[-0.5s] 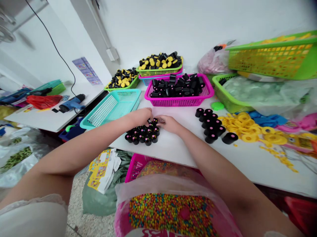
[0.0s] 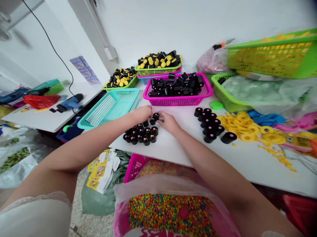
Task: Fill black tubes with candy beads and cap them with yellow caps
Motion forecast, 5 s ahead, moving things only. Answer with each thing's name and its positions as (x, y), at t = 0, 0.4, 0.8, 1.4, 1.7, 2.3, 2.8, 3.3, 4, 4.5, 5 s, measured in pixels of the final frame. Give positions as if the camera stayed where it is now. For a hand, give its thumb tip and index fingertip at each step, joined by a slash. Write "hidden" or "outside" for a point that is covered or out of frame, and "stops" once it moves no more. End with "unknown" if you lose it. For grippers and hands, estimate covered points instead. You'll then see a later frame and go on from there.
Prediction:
left hand: (150, 118)/(152, 119) (144, 117)/(148, 116) (144, 120)/(147, 118) (146, 126)/(148, 123) (147, 127)/(151, 122) (136, 121)/(141, 119) (142, 130)/(145, 122) (145, 132)/(147, 120) (137, 139)/(142, 132) (139, 136)/(144, 130) (132, 130)/(137, 124)
right hand: (157, 121)/(155, 112) (156, 125)/(155, 118) (155, 131)/(154, 126) (154, 137)/(157, 129) (153, 142)/(156, 136) (148, 147)/(153, 140) (149, 130)/(154, 134) (150, 131)/(154, 136) (145, 149)/(151, 142) (148, 143)/(154, 142) (148, 152)/(159, 150)

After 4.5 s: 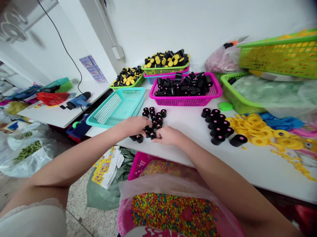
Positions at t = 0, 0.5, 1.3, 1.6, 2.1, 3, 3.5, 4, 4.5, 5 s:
small pink scoop: (188, 214) (188, 214) (188, 214) (188, 214) (188, 214) (188, 214) (186, 215) (185, 217) (183, 219) (177, 227)
black tube with pink dot: (217, 140) (217, 140) (217, 140) (217, 140) (217, 140) (217, 140) (207, 136) outside (151, 228) (159, 229)
left hand: (144, 135)/(150, 129) (138, 129)/(142, 123) (134, 122)/(141, 120) (136, 126)/(138, 122) (155, 178)/(159, 177) (215, 143)/(209, 125) (210, 140)/(205, 133) outside/(171, 234) outside/(159, 223) outside/(170, 226)
right hand: (153, 142)/(159, 141) (153, 151)/(164, 150) (154, 150)/(164, 150) (154, 151)/(164, 149) (179, 228)/(177, 224) (242, 152)/(232, 144) (195, 224)/(189, 229) unknown

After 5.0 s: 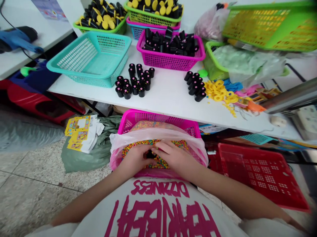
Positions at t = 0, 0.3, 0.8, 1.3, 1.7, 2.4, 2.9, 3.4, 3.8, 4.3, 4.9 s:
black tube with pink dot: (149, 154) (151, 154) (141, 107) hidden hidden hidden hidden hidden hidden hidden hidden
black tube with pink dot: hidden hidden hidden hidden hidden (152, 154) (154, 153) (139, 99) hidden hidden hidden
left hand: (155, 161)/(156, 152) (155, 160)/(158, 150) (147, 114)/(147, 105) (155, 95)/(158, 84) (196, 93)/(198, 91) (155, 160)/(158, 152) (158, 159)/(159, 151) (144, 102)/(144, 95) (168, 92)/(173, 78) (197, 86)/(198, 81) (152, 159)/(159, 153)
right hand: (160, 156)/(150, 152) (158, 157)/(151, 155) (183, 152)/(176, 151) (167, 153)/(160, 151) (168, 154)/(161, 153) (165, 152)/(158, 149) (164, 148)/(158, 149) (176, 153)/(168, 154) (163, 155)/(158, 154) (165, 153)/(159, 152) (165, 153)/(159, 148)

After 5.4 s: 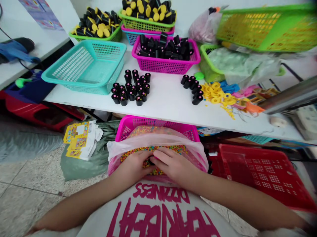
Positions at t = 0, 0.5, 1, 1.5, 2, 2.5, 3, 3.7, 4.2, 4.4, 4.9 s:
black tube with pink dot: (151, 161) (136, 113) (149, 93) (150, 93) (150, 93) (150, 93) (150, 93) hidden hidden hidden hidden
black tube with pink dot: hidden hidden hidden hidden (154, 157) (150, 161) (147, 145) (153, 109) (156, 90) stops
black tube with pink dot: (184, 80) (184, 80) (184, 80) (184, 80) (184, 80) (184, 80) (184, 80) (184, 80) (186, 79) (177, 103) (149, 162)
left hand: (152, 165)/(156, 158) (140, 117)/(139, 109) (154, 93)/(154, 83) (191, 83)/(191, 80) (156, 161)/(161, 155) (154, 165)/(155, 161) (151, 148)/(152, 139) (168, 93)/(172, 79) (188, 82)/(190, 79) (179, 110)/(185, 93) (152, 168)/(155, 159)
right hand: (155, 165)/(151, 161) (181, 159)/(174, 161) (163, 162)/(156, 159) (162, 159)/(156, 158) (163, 158)/(157, 155) (156, 164)/(151, 159) (180, 159)/(174, 159) (160, 162)/(155, 159) (161, 160)/(155, 157) (161, 158)/(153, 153) (160, 161)/(149, 158)

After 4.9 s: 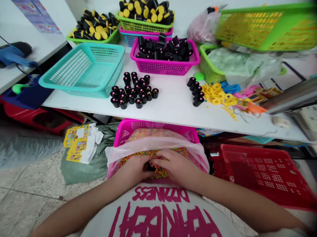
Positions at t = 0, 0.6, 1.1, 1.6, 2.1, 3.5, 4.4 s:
black tube with pink dot: (150, 167) (149, 161) (138, 103) (139, 105) (139, 105) (139, 105) hidden
black tube with pink dot: hidden hidden hidden hidden (161, 160) (135, 117) (141, 106)
left hand: (154, 173)/(156, 163) (153, 168)/(155, 157) (140, 109)/(137, 96) (205, 107)/(199, 86) (163, 165)/(170, 161) (141, 122)/(138, 114) (191, 108)/(195, 98)
right hand: (161, 167)/(150, 163) (180, 163)/(170, 160) (168, 162)/(161, 163) (162, 167)/(156, 163) (166, 163)/(157, 160) (180, 157)/(171, 158) (168, 162)/(163, 161)

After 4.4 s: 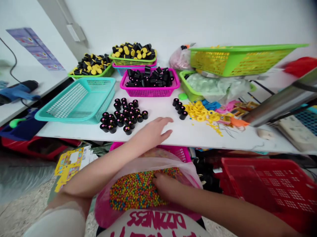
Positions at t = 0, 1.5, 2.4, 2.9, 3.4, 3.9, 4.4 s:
small pink scoop: hidden (143, 194) hidden hidden hidden (151, 190) (142, 192)
black tube with pink dot: hidden (137, 198) (122, 136) (124, 132) (126, 129) stops
left hand: (170, 131)/(174, 122) (141, 206)/(144, 194) (124, 139)/(120, 128) (156, 117)/(159, 110) (183, 116)/(185, 110) (134, 199)/(138, 191) (138, 203)/(142, 191)
right hand: (161, 187)/(156, 187) (138, 205)/(134, 199) (164, 185)/(159, 186) (155, 196)/(149, 192) (157, 198)/(148, 188) (150, 194)/(143, 190) (140, 206)/(133, 201)

